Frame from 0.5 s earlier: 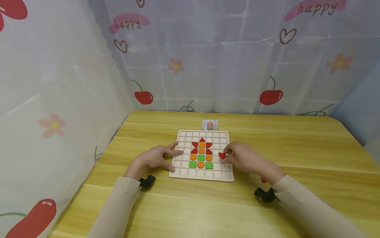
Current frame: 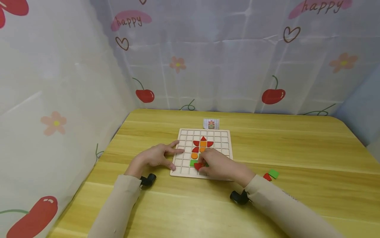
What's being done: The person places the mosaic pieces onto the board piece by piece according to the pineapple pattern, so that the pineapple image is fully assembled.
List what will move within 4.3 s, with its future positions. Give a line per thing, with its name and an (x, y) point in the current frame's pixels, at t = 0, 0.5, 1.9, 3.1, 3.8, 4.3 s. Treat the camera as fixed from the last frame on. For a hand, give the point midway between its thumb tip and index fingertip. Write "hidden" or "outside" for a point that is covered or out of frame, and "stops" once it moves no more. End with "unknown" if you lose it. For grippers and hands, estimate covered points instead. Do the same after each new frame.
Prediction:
green square mosaic piece: (274, 174) (274, 174) hidden (267, 167) (218, 165) (203, 171)
right hand: (201, 168) (197, 171) (250, 169) (266, 167) (218, 165) (204, 173)

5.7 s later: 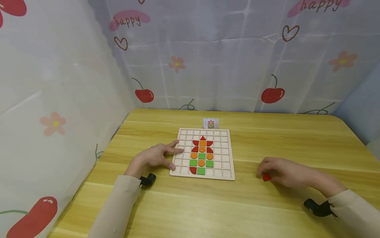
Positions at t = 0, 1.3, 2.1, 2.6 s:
red quarter-circle mosaic piece: (267, 178) (254, 173) (209, 171) (209, 171)
right hand: (263, 178) (253, 174) (211, 172) (209, 173)

